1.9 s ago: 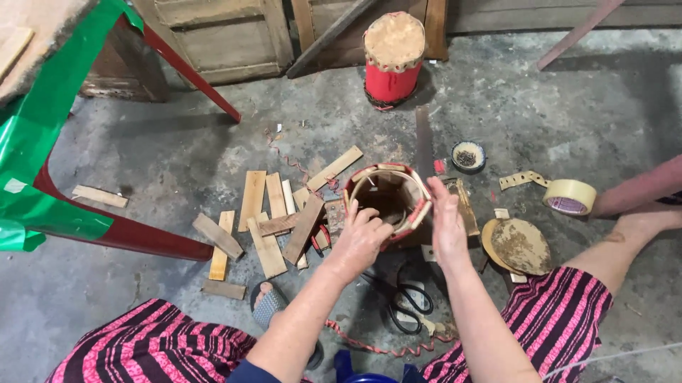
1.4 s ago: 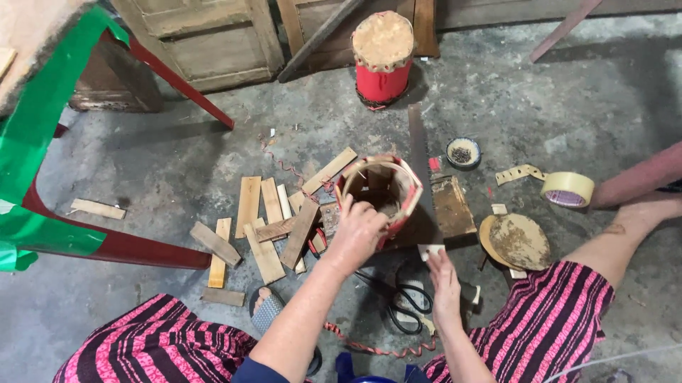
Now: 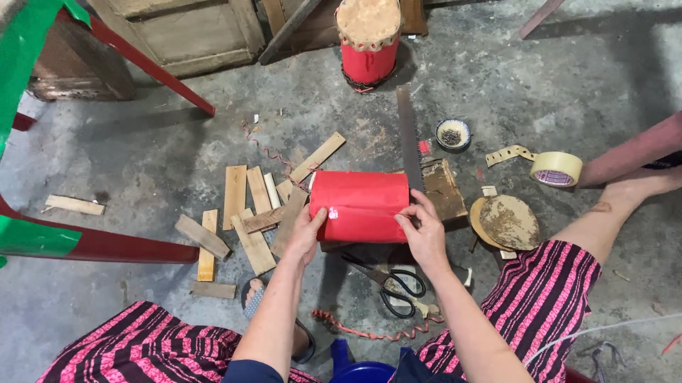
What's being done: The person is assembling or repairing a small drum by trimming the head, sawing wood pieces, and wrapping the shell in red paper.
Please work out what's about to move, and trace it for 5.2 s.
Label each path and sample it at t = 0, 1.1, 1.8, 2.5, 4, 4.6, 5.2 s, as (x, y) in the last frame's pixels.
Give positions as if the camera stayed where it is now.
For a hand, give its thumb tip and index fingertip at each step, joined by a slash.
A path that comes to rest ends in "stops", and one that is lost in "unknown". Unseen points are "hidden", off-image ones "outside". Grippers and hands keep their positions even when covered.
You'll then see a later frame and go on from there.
red paper-wrapped open drum shell: (359, 206) (368, 196) (315, 154) (197, 151) (326, 160) (330, 158) (335, 146)
black scissors: (390, 285) (390, 285) (390, 285) (379, 290) (380, 277) stops
left hand: (326, 209)/(325, 203) (328, 201)/(328, 196) (308, 177)/(296, 168) (158, 161)/(155, 152) (379, 172)/(375, 168) (378, 168)/(379, 161) (365, 181)/(384, 136)
right hand: (396, 217)/(400, 215) (410, 202)/(423, 184) (388, 279)/(389, 264) (392, 274)/(389, 267) (380, 291)/(380, 280) stops

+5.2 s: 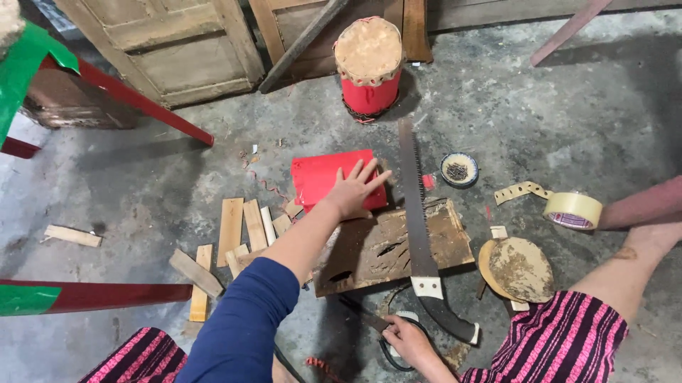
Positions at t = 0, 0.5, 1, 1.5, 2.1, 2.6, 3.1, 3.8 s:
black scissors: (384, 328) (385, 328) (384, 327) (385, 325) (386, 323) (389, 340) (394, 320) (394, 314)
left hand: (367, 218)/(389, 170) (342, 195)/(352, 161) (340, 186)/(341, 147) (333, 174)/(332, 138) (330, 242)/(310, 221) (243, 299)/(226, 296) (148, 246)/(154, 196) outside
right hand: (386, 333)/(386, 319) (387, 335)/(385, 322) (386, 334)/(386, 321) (387, 333)/(386, 320) (387, 328)/(387, 316) (412, 351)/(408, 334) (409, 333)/(413, 314) (405, 324)/(418, 313)

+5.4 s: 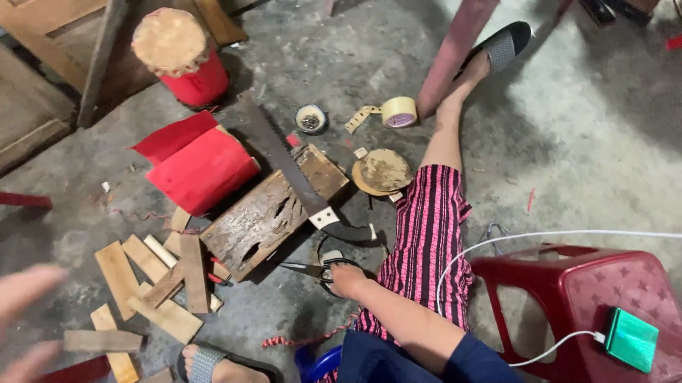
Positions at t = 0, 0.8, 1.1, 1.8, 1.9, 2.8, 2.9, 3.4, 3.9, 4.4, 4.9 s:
round hide drumheads: (383, 171) (389, 177) (390, 177) (399, 148) (386, 160) (395, 165) stops
left hand: (95, 348)/(100, 272) (155, 300)/(157, 256) (153, 303)/(155, 258) (160, 287)/(161, 246) (163, 288)/(164, 249) (175, 285)/(183, 240) (175, 287)/(180, 240) (170, 284)/(178, 239) (167, 297)/(170, 253) (175, 297)/(177, 254) (176, 297)/(180, 254)
right hand: (334, 286)/(338, 271) (381, 209)/(395, 181) (397, 207)/(394, 183) (400, 170)/(402, 161) (393, 164)/(394, 154) outside outside outside outside outside outside

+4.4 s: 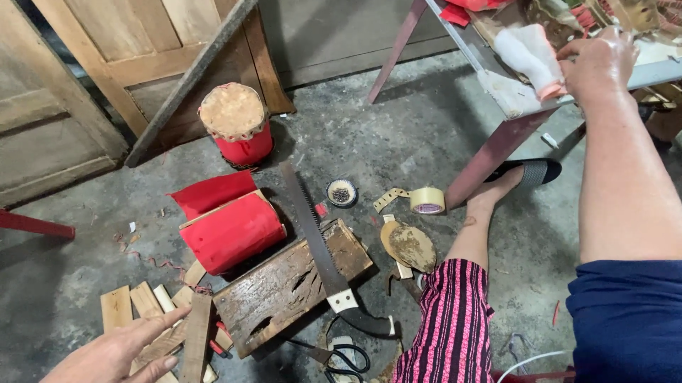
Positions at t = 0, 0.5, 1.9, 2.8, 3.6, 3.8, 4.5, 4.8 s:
thin white tape roll: hidden hidden (602, 68) (294, 293) (216, 257) (211, 271) (239, 306) (245, 289)
left hand: (171, 359)/(183, 310) (172, 359)/(185, 310) (196, 336)/(208, 291) (261, 310)/(262, 260) (187, 285)/(175, 237) (186, 278)/(175, 235) (209, 296)/(210, 250) (194, 308)/(198, 256)
right hand: (563, 61)/(562, 50) (567, 63)/(567, 52) (676, 102)/(655, 89) (323, 255)/(297, 248) (338, 342)/(331, 339) outside outside outside

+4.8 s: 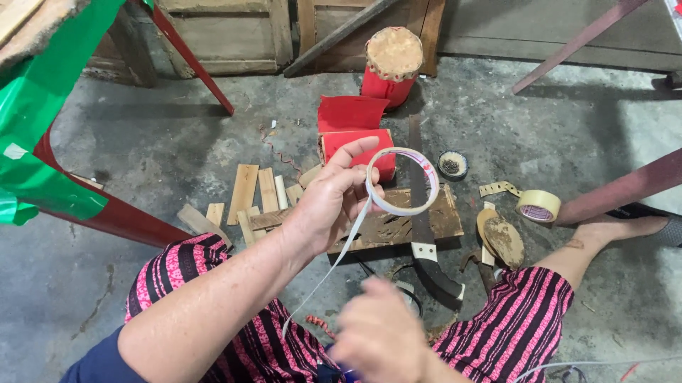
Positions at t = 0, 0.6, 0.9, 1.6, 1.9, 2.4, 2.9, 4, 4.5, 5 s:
black scissors: (403, 296) (403, 296) (403, 296) (403, 296) (385, 291) (386, 291) (389, 307) (406, 286) (411, 277) (411, 275)
thin white tape roll: (402, 181) (426, 224) (444, 225) (386, 217) (353, 224) (332, 215) (332, 204) (329, 204) (341, 219) (343, 220)
left hand: (364, 175)/(374, 141) (380, 210)/(391, 181) (385, 226)/(417, 207) (376, 231)/(391, 203) (337, 233)/(348, 211) (329, 241)/(342, 223) (326, 233)/(341, 217) (322, 231)/(339, 216) (333, 245)/(349, 235) (334, 246)/(350, 237)
right hand: (336, 338)/(345, 345) (449, 242)/(442, 234) (467, 233)/(459, 226) (398, 266)/(395, 262) (392, 316)/(399, 299) (399, 314)/(407, 293) (390, 329)/(385, 317) (425, 328)/(395, 294) (425, 319)/(399, 285) (425, 318)/(397, 284)

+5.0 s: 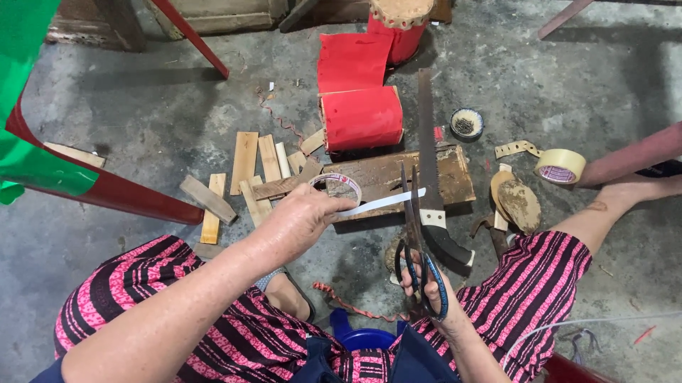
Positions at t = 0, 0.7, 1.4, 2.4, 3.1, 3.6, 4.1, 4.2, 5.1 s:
black scissors: (417, 247) (419, 252) (417, 256) (409, 255) (396, 247) (405, 252) (399, 254) (397, 255) (395, 271)
thin white tape roll: (335, 191) (335, 191) (333, 193) (251, 144) (243, 208) (253, 217) stops
small white tape piece: hidden hidden hidden hidden (386, 212) (386, 218) (373, 225) (372, 226) (324, 111)
left hand: (333, 218)/(350, 208) (336, 217)/(351, 208) (335, 217)/(350, 207) (249, 159)/(257, 156) (251, 207)/(245, 205) (357, 173)/(366, 194) (373, 213)/(368, 220) (373, 215)/(367, 220) (314, 109)/(318, 110)
right hand: (432, 290)/(404, 254) (428, 284)/(404, 260) (419, 281)/(404, 264) (410, 279)/(413, 267) (398, 276)/(410, 261) (406, 276)/(421, 254) (402, 277)/(417, 252) (402, 277)/(416, 252) (402, 283)/(415, 272)

